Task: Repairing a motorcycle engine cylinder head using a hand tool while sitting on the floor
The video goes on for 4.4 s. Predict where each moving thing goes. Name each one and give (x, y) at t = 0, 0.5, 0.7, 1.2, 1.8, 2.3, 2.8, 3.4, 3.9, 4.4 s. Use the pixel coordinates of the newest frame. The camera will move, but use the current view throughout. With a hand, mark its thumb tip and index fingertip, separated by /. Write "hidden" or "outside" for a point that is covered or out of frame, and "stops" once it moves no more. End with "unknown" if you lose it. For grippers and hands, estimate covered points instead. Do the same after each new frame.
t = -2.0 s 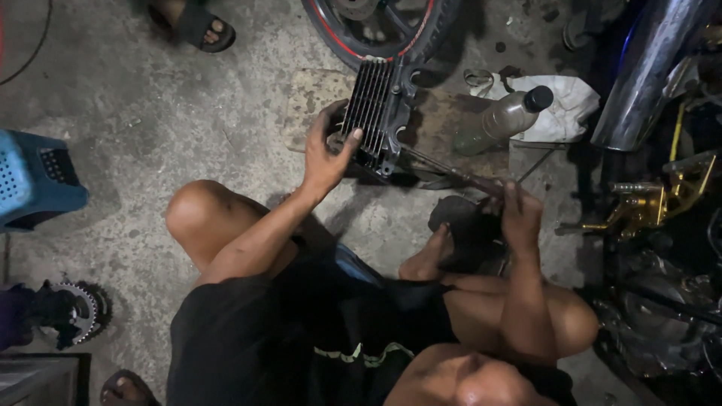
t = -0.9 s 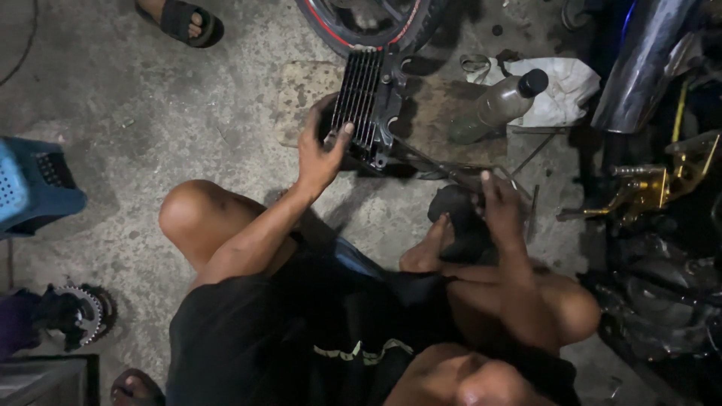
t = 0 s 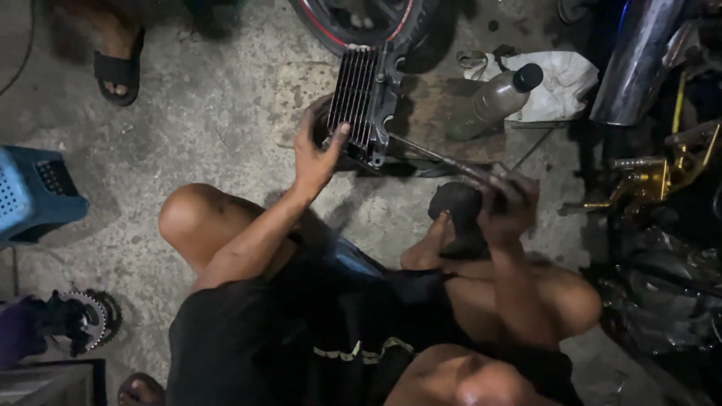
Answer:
long metal hand tool: (451, 165) (448, 165) (444, 164) (443, 167) (446, 170) (442, 171) (435, 169) (429, 173) (448, 161) (453, 156)
right hand: (483, 187)/(494, 179) (468, 180)/(480, 168) (470, 164)/(479, 188) (472, 180)/(469, 194) (471, 177)/(466, 185) (458, 177)/(461, 194) (460, 174)/(454, 201) (451, 184)/(452, 196) (480, 164)/(488, 162) (491, 171)/(496, 183)

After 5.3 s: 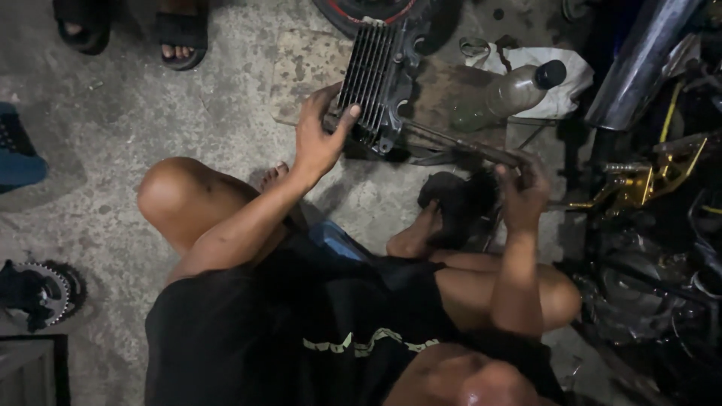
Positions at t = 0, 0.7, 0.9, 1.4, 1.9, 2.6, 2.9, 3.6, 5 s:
long metal hand tool: (463, 144) (457, 153) (462, 147) (453, 156) (460, 149) (454, 153) (463, 146) (463, 145) (458, 154)
right hand: (501, 162)/(511, 153) (513, 163)/(488, 182) (502, 169)/(515, 162) (505, 159)/(497, 159) (486, 167)/(498, 159) (507, 164)/(505, 196) (500, 165)/(509, 153) (497, 162)/(507, 155) (509, 161)/(500, 170)

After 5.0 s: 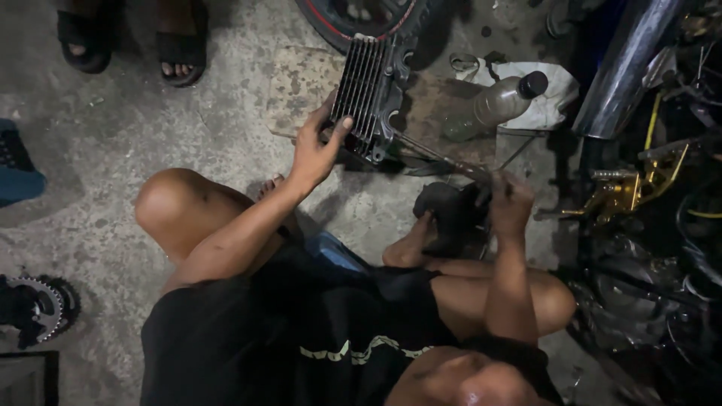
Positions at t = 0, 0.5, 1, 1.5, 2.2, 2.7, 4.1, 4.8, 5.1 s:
right hand: (500, 169)/(492, 178) (492, 171)/(483, 177) (490, 172)/(495, 166) (482, 174)/(493, 161) (480, 167)/(490, 159) (479, 171)/(487, 166) (491, 171)/(489, 171) (497, 167)/(485, 192) (484, 170)/(494, 165)

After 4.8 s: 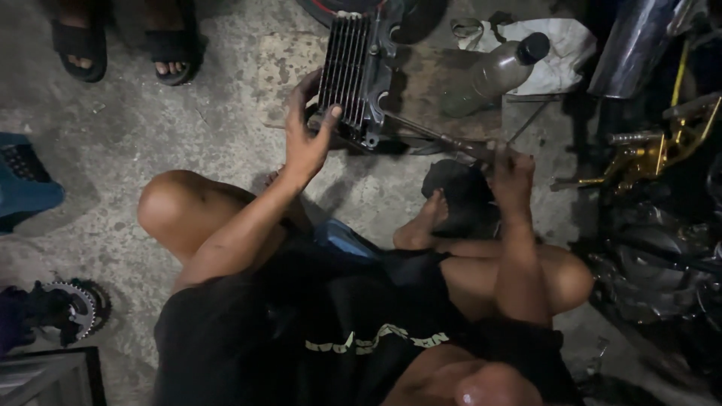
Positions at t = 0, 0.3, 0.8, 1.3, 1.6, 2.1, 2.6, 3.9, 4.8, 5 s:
right hand: (501, 142)/(490, 169) (485, 147)/(495, 141) (489, 149)/(505, 137) (505, 145)/(497, 158) (491, 146)/(497, 137) (488, 144)/(500, 142) (487, 149)/(490, 159) (484, 145)/(493, 140) (476, 151)/(478, 130) (485, 160)/(489, 124)

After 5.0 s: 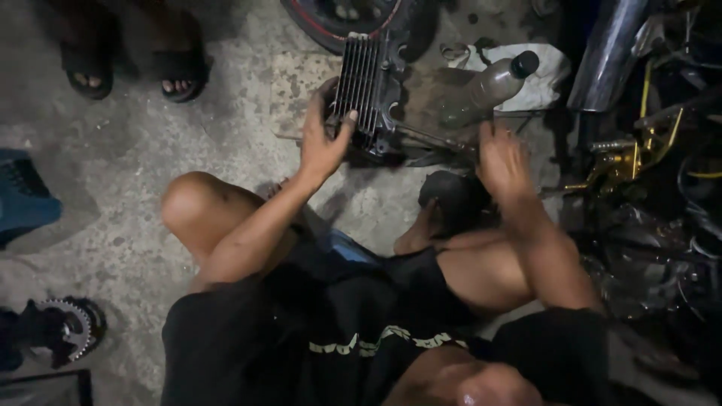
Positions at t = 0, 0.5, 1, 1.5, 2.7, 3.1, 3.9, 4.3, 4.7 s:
long metal hand tool: (444, 142) (437, 142) (426, 141) (424, 143) (423, 137) (423, 143) (424, 146) (427, 141) (432, 138)
right hand: (484, 165)/(486, 132) (449, 160)/(452, 146) (424, 153)/(430, 143) (433, 150)/(439, 139) (425, 150)/(429, 133) (425, 149)/(426, 146) (425, 152)/(425, 158) (427, 152)/(437, 143) (432, 147)/(441, 138)

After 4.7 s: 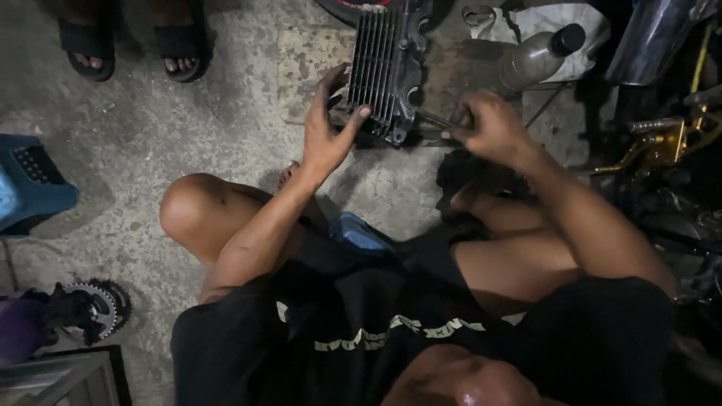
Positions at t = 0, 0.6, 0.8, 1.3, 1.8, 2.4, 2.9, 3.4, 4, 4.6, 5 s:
long metal hand tool: (449, 124) (443, 133) (447, 125) (449, 125) (447, 142) (444, 147) (449, 133) (454, 116) (459, 117) (460, 124) (447, 147)
left hand: (366, 106)/(342, 67) (364, 106)/(342, 67) (364, 106)/(342, 65) (364, 108)/(341, 68) (348, 112)/(340, 70) stops
right hand: (449, 134)/(460, 124) (443, 137)/(442, 140) (447, 132)/(454, 127) (451, 125)/(456, 119) (445, 137)/(439, 147) (446, 148)/(440, 161) (466, 147)/(454, 139) (472, 126)/(460, 107) (479, 123)/(482, 125) (466, 122)/(485, 128) (453, 148)/(451, 167)

